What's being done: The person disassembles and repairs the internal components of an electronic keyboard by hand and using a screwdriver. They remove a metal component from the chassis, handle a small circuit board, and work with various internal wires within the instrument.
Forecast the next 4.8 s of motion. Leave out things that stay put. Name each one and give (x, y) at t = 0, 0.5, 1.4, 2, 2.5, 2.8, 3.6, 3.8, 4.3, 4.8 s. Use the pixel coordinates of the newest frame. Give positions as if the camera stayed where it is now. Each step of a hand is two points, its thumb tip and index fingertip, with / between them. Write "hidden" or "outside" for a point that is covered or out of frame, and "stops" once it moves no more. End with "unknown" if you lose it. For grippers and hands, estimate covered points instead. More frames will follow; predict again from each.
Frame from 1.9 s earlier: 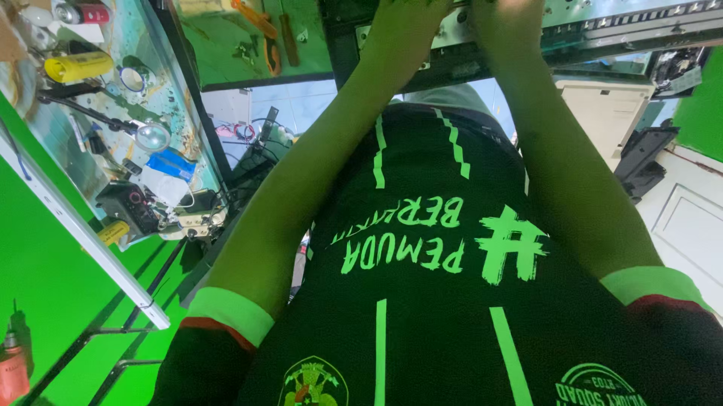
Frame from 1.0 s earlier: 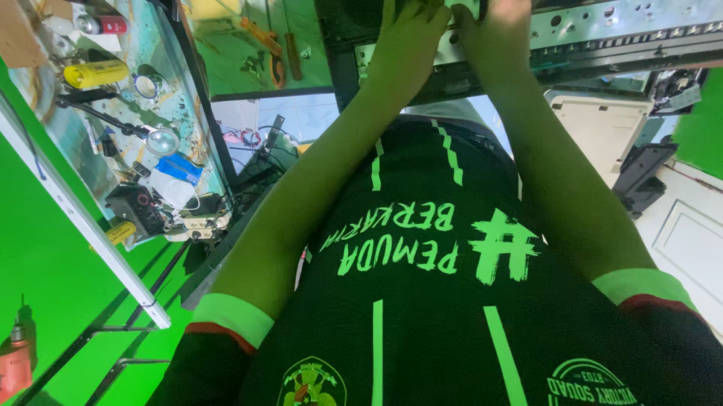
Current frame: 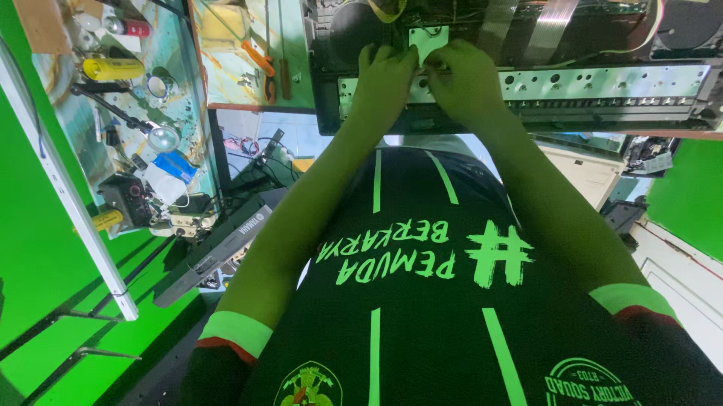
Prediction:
small square circuit board: (428, 42) (427, 42) (428, 44) (427, 45) (429, 47) (429, 46) (426, 44) (424, 45) (430, 52) (438, 55)
left hand: (417, 68)/(415, 49) (409, 70)/(415, 46) (427, 84)/(428, 37) (426, 79)/(425, 40) (430, 79)/(430, 41) (429, 79)/(428, 40) (411, 83)/(417, 49) (412, 86)/(417, 50) (433, 75)/(425, 52) (425, 91)/(424, 52)
right hand: (429, 69)/(430, 62) (418, 68)/(420, 68) (447, 57)/(452, 50) (448, 74)/(448, 53) (447, 74)/(450, 63) (449, 81)/(451, 69) (438, 77)/(439, 63) (437, 80)/(438, 65) (437, 77)/(443, 71) (465, 58)/(468, 52)

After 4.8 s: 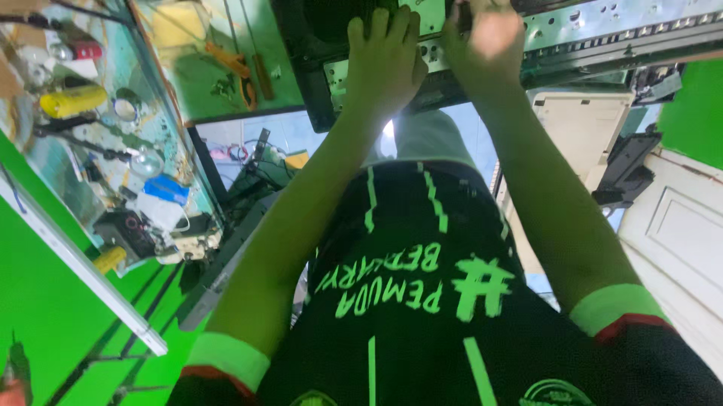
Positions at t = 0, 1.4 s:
small square circuit board: (426, 14) outside
right hand: (458, 11)/(461, 3) (447, 29)/(444, 7)

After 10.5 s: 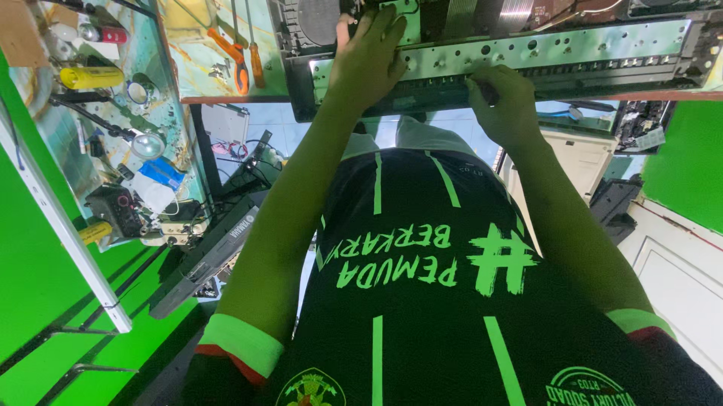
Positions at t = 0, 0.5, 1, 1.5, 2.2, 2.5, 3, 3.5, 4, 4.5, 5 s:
long orange-handled screwdriver: (214, 35) (214, 35) (214, 35) (214, 35) (214, 35) (214, 35) (215, 49) (319, 95) (488, 121) (530, 38) (524, 15)
left hand: (401, 54)/(402, 15) (402, 53)/(409, 16) (412, 71)/(408, 65) (371, 98)/(365, 96) (262, 81)/(259, 72) (262, 51)/(257, 43) (247, 50)/(258, 50) (293, 52)/(316, 55) (402, 38)/(429, 76) (398, 55)/(396, 29) (408, 44)/(400, 17)
right hand: (471, 86)/(472, 80) (472, 84)/(473, 81) (465, 78)/(471, 73) (398, 105)/(400, 95) (292, 82)/(289, 61) (288, 66)/(290, 50) (289, 85)/(282, 65) (345, 98)/(345, 86) (419, 78)/(418, 69) (447, 20)/(447, 10) (435, 13)/(440, 8)

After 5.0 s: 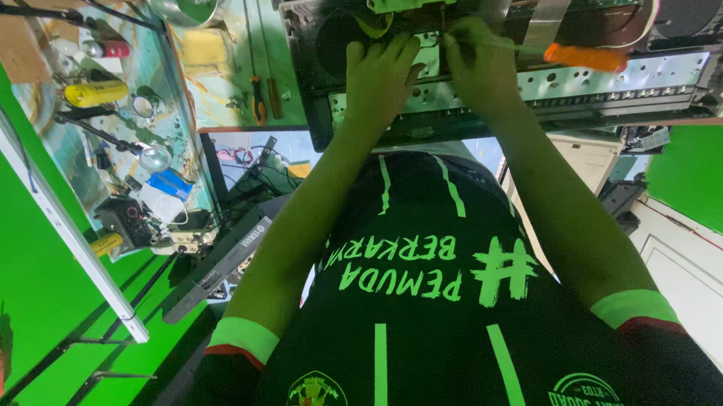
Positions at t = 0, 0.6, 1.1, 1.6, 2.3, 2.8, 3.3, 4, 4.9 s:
long orange-handled screwdriver: (542, 52) (533, 52) (541, 41) (526, 43) (468, 37) (464, 49) (463, 42) (460, 50) (453, 53)
left hand: (421, 67)/(413, 41) (426, 71)/(421, 50) (431, 64)/(420, 50) (430, 64)/(420, 51) (421, 49)/(417, 14) (462, 60)/(476, 35) (454, 52)/(467, 28) (438, 60)/(450, 29) (434, 65)/(436, 21)
right hand: (449, 38)/(453, 32) (452, 34)/(448, 28) (455, 32)/(450, 28) (452, 35)/(450, 32) (433, 40)/(434, 28) (433, 56)/(427, 49) (468, 43)/(462, 20) (442, 53)/(451, 32) (432, 61)/(439, 41)

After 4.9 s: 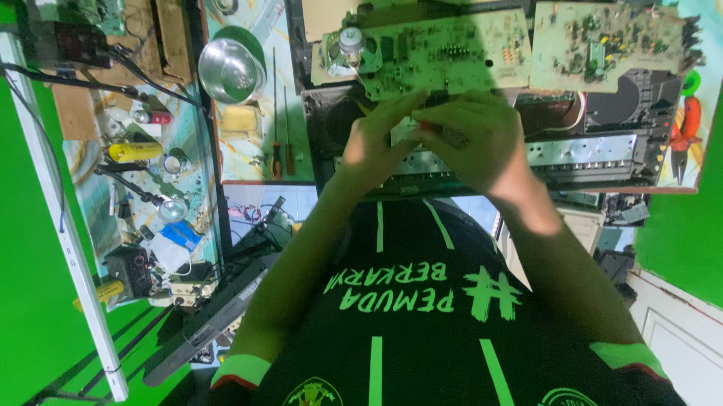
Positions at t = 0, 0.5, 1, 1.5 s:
left hand: (419, 136)/(420, 105) (417, 134)/(423, 108) (421, 132)/(426, 109) (426, 137)/(438, 105)

